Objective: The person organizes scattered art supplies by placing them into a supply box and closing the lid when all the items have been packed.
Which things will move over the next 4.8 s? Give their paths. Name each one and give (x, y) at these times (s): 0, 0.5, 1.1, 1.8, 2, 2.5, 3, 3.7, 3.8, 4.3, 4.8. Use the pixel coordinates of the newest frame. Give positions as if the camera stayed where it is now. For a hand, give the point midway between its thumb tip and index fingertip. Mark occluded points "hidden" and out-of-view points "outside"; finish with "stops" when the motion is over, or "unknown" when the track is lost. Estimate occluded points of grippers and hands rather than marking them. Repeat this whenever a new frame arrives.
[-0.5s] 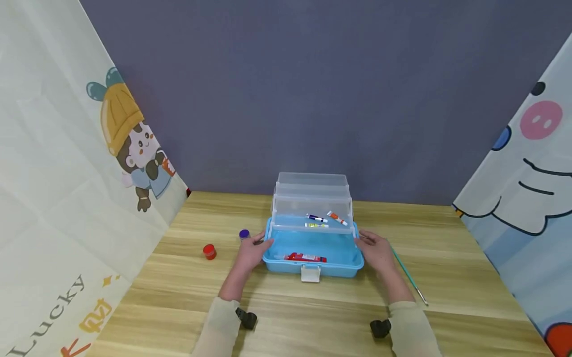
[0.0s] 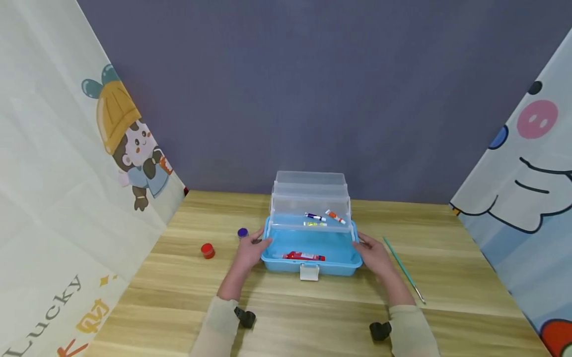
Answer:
red paint jar: (207, 251) (207, 251) (207, 251) (207, 251) (207, 251) (207, 251) (207, 251) (208, 249) (208, 247) (218, 226) (238, 203)
left hand: (269, 235) (270, 235) (258, 228) (212, 229) (204, 237) (206, 248) (208, 252) (211, 252) (212, 248) (220, 228) (241, 205)

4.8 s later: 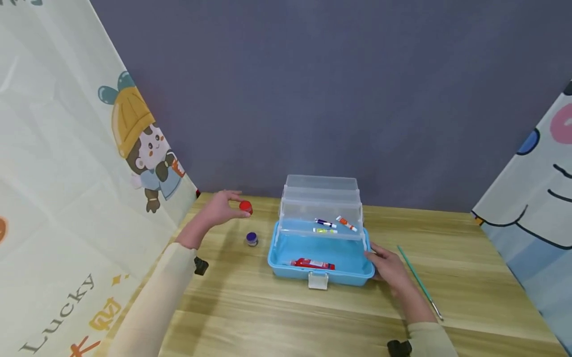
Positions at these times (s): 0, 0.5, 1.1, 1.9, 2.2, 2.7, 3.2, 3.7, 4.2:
red paint jar: (246, 207) (267, 187) (284, 182) (290, 185) (290, 193) stops
left hand: (249, 209) (272, 189) (289, 183) (293, 186) (291, 185) (280, 193) (262, 211) (252, 226) (250, 236)

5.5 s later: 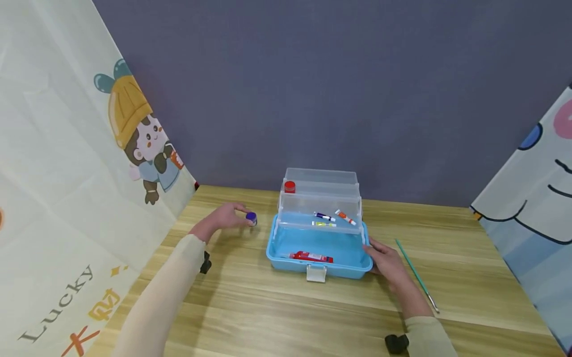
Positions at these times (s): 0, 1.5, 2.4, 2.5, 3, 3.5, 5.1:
purple paint jar: (251, 218) (301, 178) (302, 187) stops
left hand: (253, 219) (304, 178) (291, 179) (288, 183) (284, 212) (287, 223) (280, 226)
right hand: (369, 244) (369, 244) (370, 243) (370, 244) (371, 244) (371, 244) (432, 293)

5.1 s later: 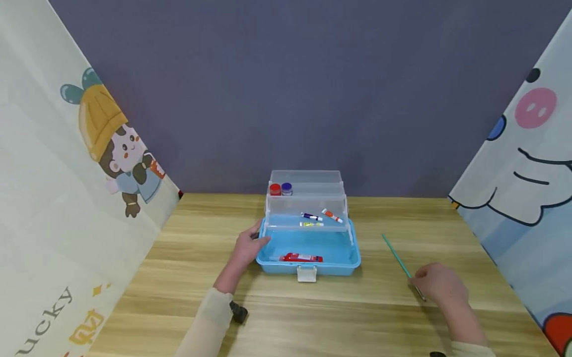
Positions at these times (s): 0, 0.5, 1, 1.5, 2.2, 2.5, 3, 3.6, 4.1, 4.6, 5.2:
green paintbrush: (402, 266) (400, 263) (397, 260) (400, 235) (375, 198) (353, 186) (325, 175) (305, 172) (303, 171) (310, 181) (310, 181)

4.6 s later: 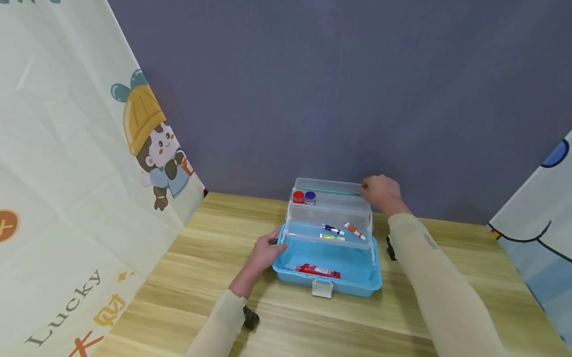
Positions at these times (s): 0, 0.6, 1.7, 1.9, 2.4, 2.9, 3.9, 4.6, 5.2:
blue supply box with clear lid: (329, 244) (329, 244) (329, 244) (329, 244) (327, 242) (329, 236) stops
left hand: (286, 236) (286, 236) (287, 204) (285, 203) (284, 200) (286, 191) (287, 185) (284, 192) (286, 198)
right hand: (365, 189) (376, 194) (370, 218) (372, 218) (372, 217) (378, 206) (384, 203) (391, 201) (386, 205)

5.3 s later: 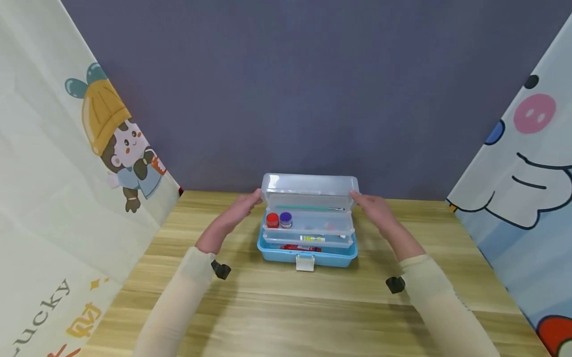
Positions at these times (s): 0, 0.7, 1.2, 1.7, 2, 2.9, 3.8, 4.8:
left hand: (265, 193) (264, 211) (267, 223) (266, 229) stops
right hand: (360, 195) (355, 217) (356, 230) (353, 238) (351, 241) (349, 246) (348, 243) (319, 268)

